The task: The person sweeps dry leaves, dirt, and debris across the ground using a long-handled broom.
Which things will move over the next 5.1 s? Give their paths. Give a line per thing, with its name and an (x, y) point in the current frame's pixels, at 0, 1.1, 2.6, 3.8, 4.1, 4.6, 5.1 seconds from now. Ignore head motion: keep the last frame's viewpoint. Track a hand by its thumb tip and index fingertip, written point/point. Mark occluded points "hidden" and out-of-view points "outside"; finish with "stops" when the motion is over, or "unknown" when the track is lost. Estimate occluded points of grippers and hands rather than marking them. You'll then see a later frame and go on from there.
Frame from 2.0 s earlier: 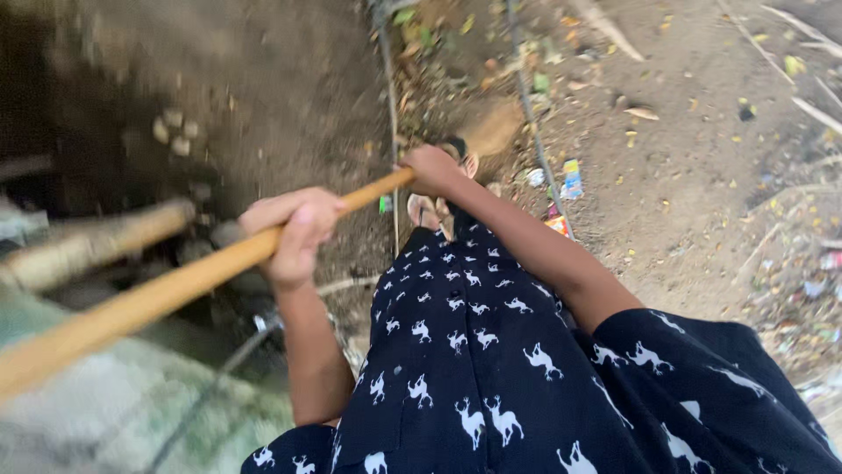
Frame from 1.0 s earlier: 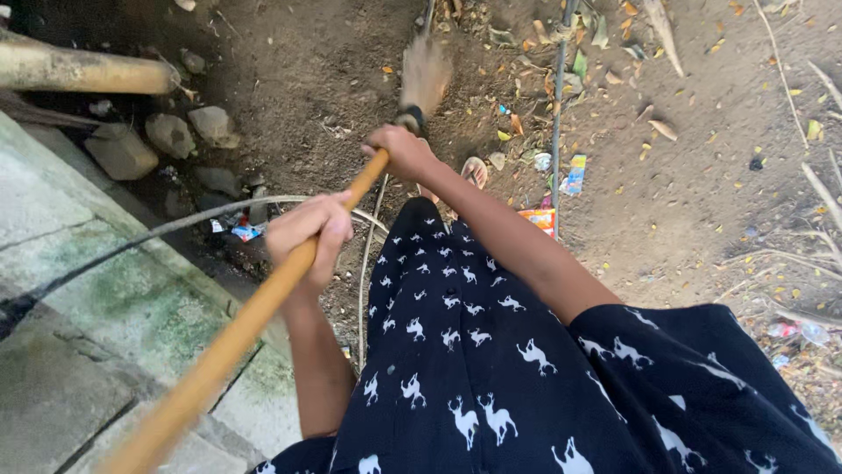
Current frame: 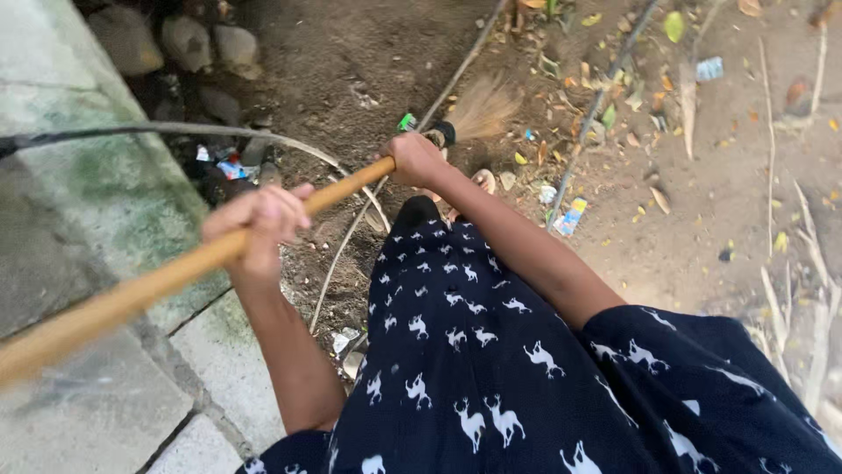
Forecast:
long-handled straw broom: (347, 187) (417, 152) (504, 4) outside outside outside outside
left hand: (273, 193)/(293, 218) (408, 117)/(399, 149) outside outside outside outside outside
right hand: (391, 166)/(387, 162) (444, 154)/(448, 155) (490, 31)/(498, 38) outside (508, 11)/(513, 5) (500, 40)/(505, 35) (488, 9)/(494, 16)

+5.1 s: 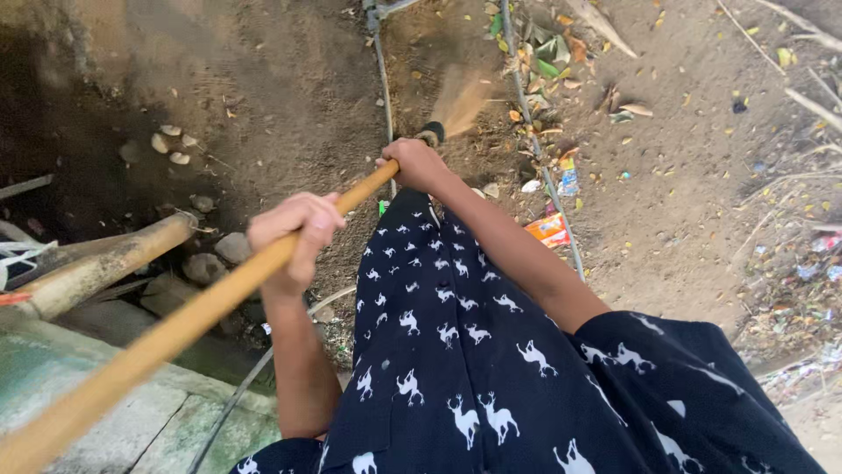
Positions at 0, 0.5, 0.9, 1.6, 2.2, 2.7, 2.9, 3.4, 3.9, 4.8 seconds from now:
long-handled straw broom: (358, 192) (453, 227) (389, 264) (331, 193) (312, 125) (367, 90) (350, 55) (392, 23) outside outside
left hand: (318, 207)/(325, 228) (441, 220)/(434, 242) (394, 323)/(398, 332) (282, 217)/(296, 240) (249, 114)/(269, 142) (308, 44)/(321, 73) outside/(280, 34) outside outside outside
right hand: (382, 165)/(390, 163) (492, 231)/(494, 227) (388, 220)/(399, 217) (360, 163)/(372, 163) (349, 112)/(364, 113) (427, 99)/(424, 89) (408, 80)/(411, 72) (434, 44)/(431, 39) outside outside

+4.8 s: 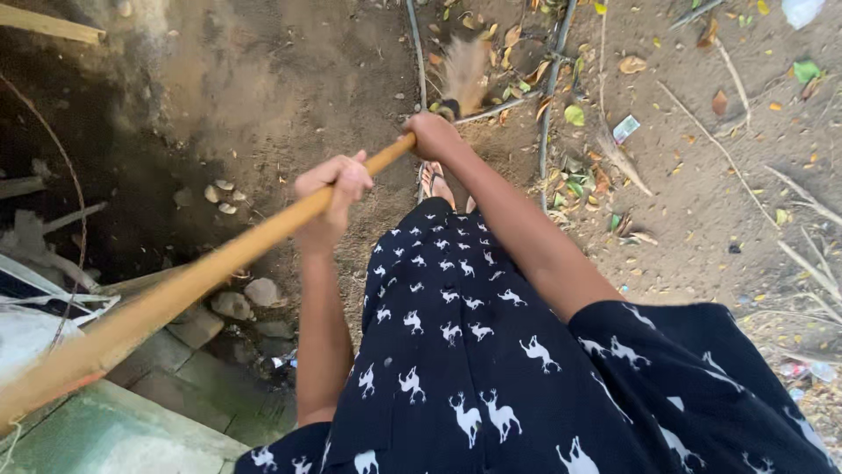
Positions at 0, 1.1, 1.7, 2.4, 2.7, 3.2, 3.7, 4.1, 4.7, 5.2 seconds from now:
long-handled straw broom: (379, 161) (405, 213) (432, 206) (414, 138) (409, 82) (368, 15) (418, 37) outside outside outside
left hand: (354, 165)/(363, 186) (399, 244)/(405, 261) (434, 240)/(437, 255) (386, 131)/(393, 165) (396, 30)/(399, 69) outside outside/(346, 2) outside outside outside
right hand: (396, 138)/(405, 136) (412, 191)/(416, 185) (438, 170)/(443, 166) (438, 129)/(443, 126) (422, 96)/(425, 90) (377, 32)/(387, 32) (474, 57)/(469, 53) (429, 7)/(433, 3) outside outside

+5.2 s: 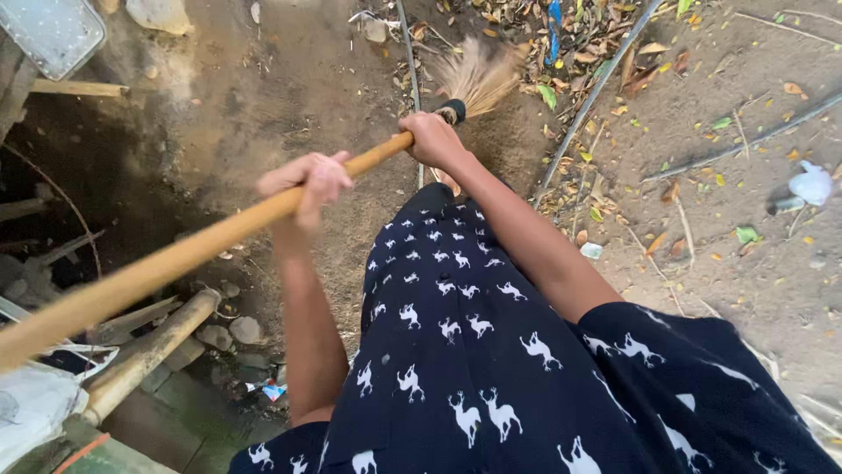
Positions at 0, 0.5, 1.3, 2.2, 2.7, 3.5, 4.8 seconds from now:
long-handled straw broom: (368, 159) (325, 125) (412, 54) outside outside outside outside
blue plastic wrapper: (554, 29) (554, 29) (593, 48) (573, 50) stops
left hand: (323, 165)/(332, 189) (249, 143)/(275, 166) outside/(368, 15) outside outside outside outside
right hand: (394, 138)/(403, 137) (361, 86)/(373, 86) (453, 72)/(454, 71) outside outside outside outside

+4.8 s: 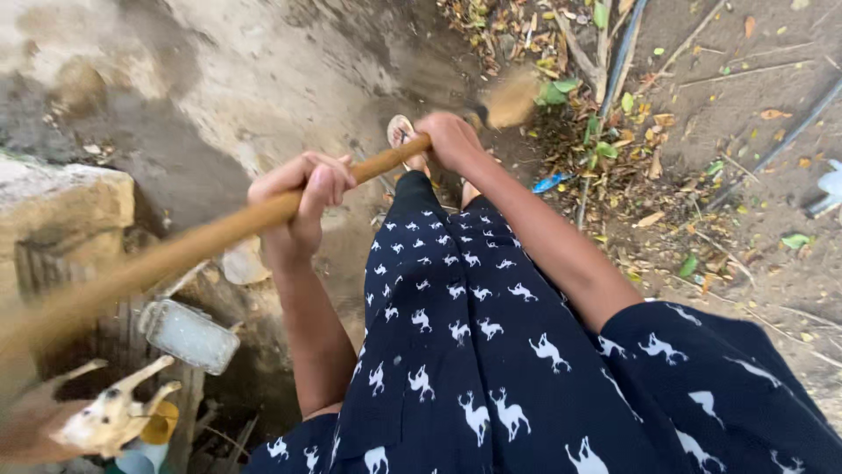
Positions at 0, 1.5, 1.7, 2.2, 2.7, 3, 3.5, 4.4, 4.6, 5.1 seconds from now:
long-handled straw broom: (379, 163) (378, 130) (371, 98) (417, 131) (419, 160) (449, 185) (436, 187) (408, 232) (420, 234) (381, 185)
left hand: (323, 166)/(329, 192) (358, 94)/(357, 109) (335, 48)/(339, 64) (396, 95)/(388, 120) (407, 178)/(408, 187) (442, 185)/(440, 199) (432, 224)/(430, 234) (414, 289)/(403, 301) (414, 252)/(408, 268) (346, 205)/(343, 228)
right hand: (417, 139)/(422, 139) (449, 175)/(456, 168) (423, 135)/(425, 128) (444, 133)/(449, 137) (439, 134)/(447, 139) (476, 178)/(480, 179) (455, 154)/(462, 158) (412, 192)/(423, 198) (436, 213)/(442, 214) (413, 165)/(416, 165)

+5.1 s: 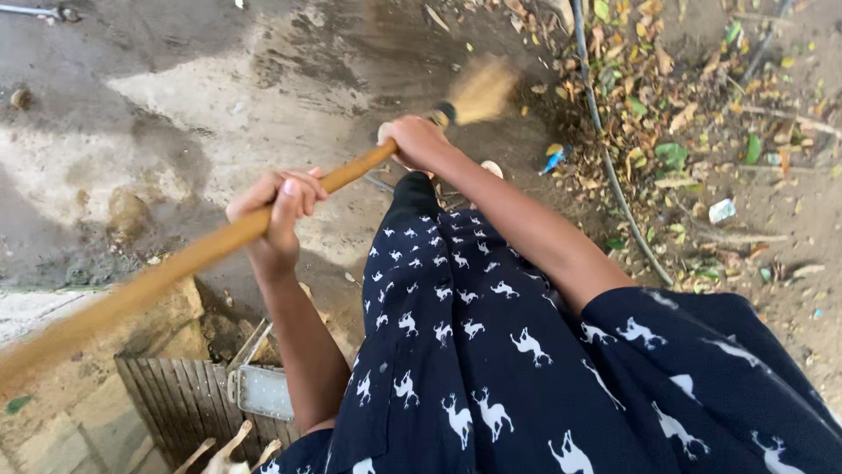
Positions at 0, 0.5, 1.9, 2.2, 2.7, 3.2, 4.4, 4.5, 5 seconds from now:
long-handled straw broom: (350, 171) (329, 90) outside outside outside outside outside outside outside
left hand: (290, 182)/(300, 207) (262, 54)/(276, 81) outside outside outside outside outside outside outside
right hand: (390, 151)/(392, 150) (375, 85)/(381, 86) outside/(415, 1) outside outside outside outside outside outside

